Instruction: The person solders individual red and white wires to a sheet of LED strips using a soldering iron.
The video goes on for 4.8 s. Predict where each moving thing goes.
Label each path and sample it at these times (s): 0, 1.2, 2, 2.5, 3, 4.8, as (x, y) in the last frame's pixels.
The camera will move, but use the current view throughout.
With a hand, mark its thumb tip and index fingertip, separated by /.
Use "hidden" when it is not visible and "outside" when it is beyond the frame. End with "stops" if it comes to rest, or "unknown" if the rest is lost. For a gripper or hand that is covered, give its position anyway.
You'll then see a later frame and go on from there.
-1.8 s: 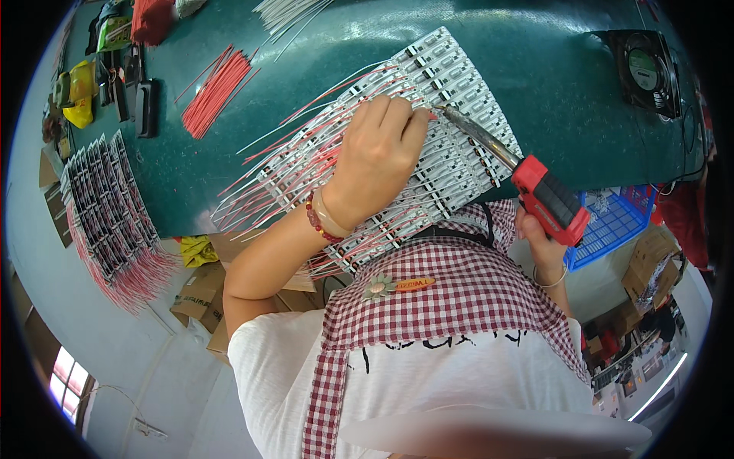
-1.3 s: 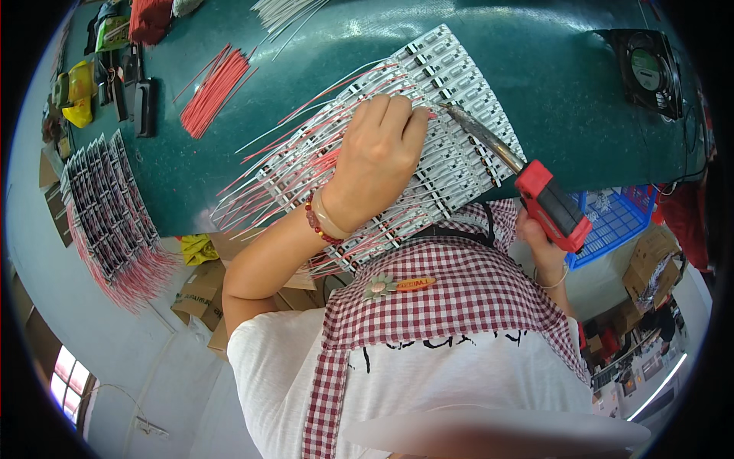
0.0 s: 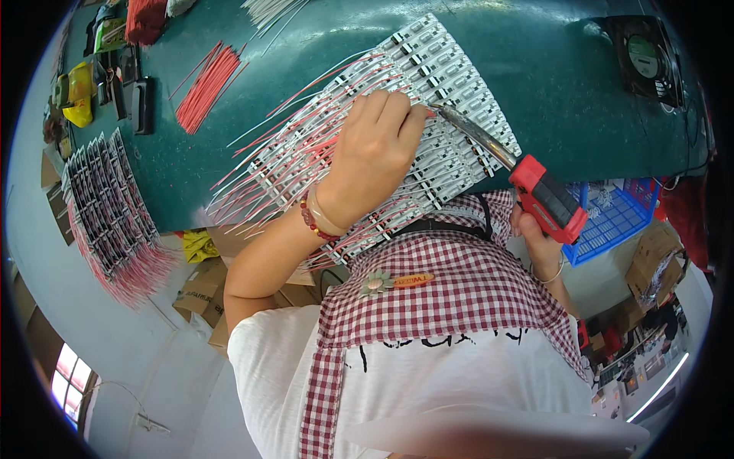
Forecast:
red and black soldering iron: (526, 174) (540, 181) (526, 185) (539, 191) (528, 195) (538, 203)
small bunch of red wires: (323, 150) (317, 152) (331, 164) (331, 168) (336, 176) (344, 188)
left hand: (416, 129)/(416, 114) (409, 128)/(415, 108) (414, 138)/(423, 119) (418, 138)/(429, 125) (419, 148)/(426, 130) (433, 146)/(434, 142)
right hand: (513, 217)/(516, 193) (518, 220)/(525, 195) (510, 225)/(512, 205) (521, 231)/(522, 209) (511, 232)/(514, 218) (513, 238)/(516, 225)

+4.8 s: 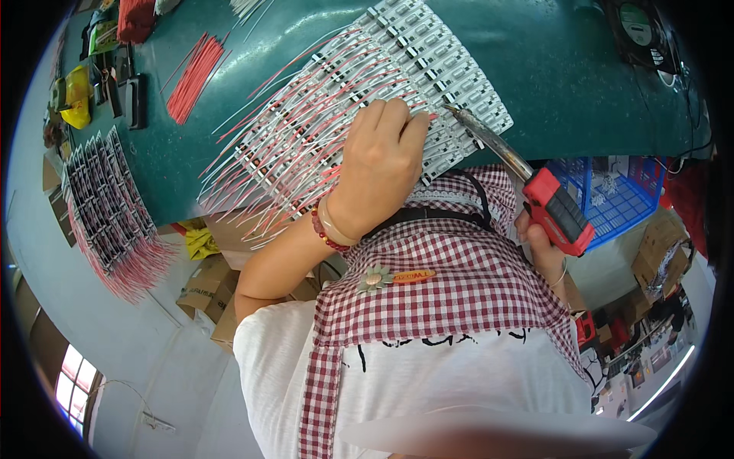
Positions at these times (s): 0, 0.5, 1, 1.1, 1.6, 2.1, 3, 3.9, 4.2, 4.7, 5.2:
red and black soldering iron: (540, 187) (551, 182) (535, 189) (531, 190) (529, 191) (540, 197) (532, 202) (532, 202) (535, 203) (547, 204) (532, 209)
small bunch of red wires: (331, 173) (190, 243) (333, 169) (334, 169) (335, 175) (338, 177) (339, 179) (339, 190) (334, 189) hidden hidden
left hand: (423, 126)/(423, 122) (261, 159)/(260, 144) (419, 137)/(430, 128) (420, 136)/(430, 127) (422, 140)/(428, 127) (424, 143)/(437, 133) (424, 139)/(439, 134) (423, 148)/(433, 132) (417, 148)/(427, 133) (365, 156)/(374, 146) (435, 145)/(444, 141)
right hand: (515, 225)/(517, 211) (535, 225)/(531, 196) (519, 229)/(519, 209) (515, 227)/(515, 212) (511, 230)/(513, 218) (518, 233)/(519, 220) (514, 232)/(516, 225) (510, 233)/(514, 223) (515, 234)/(515, 224) (524, 241)/(520, 225) (516, 241)/(515, 233)

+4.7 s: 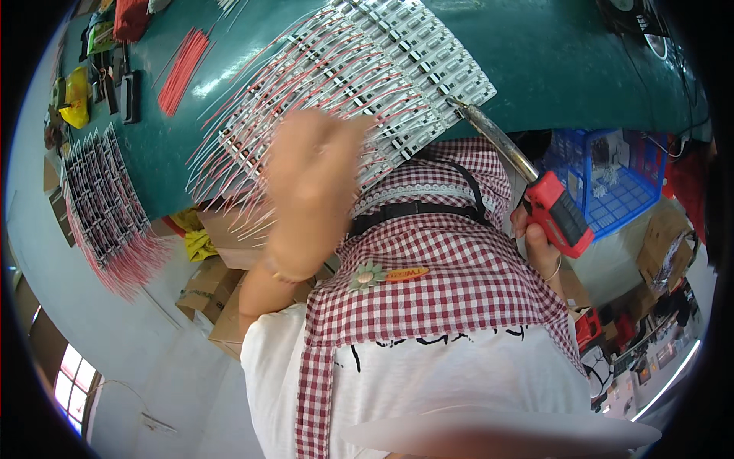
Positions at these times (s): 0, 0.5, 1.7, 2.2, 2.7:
red and black soldering iron: (545, 189) (529, 196) (523, 204) stops
left hand: (346, 137)/(354, 125) (422, 127)/(430, 121) (418, 127)/(415, 130) (407, 122)/(404, 125) (413, 121)/(410, 126)
right hand: (521, 229)/(518, 213) (514, 229)/(513, 222) (501, 225)/(506, 222) (500, 220)/(504, 219) (503, 225)/(506, 221)

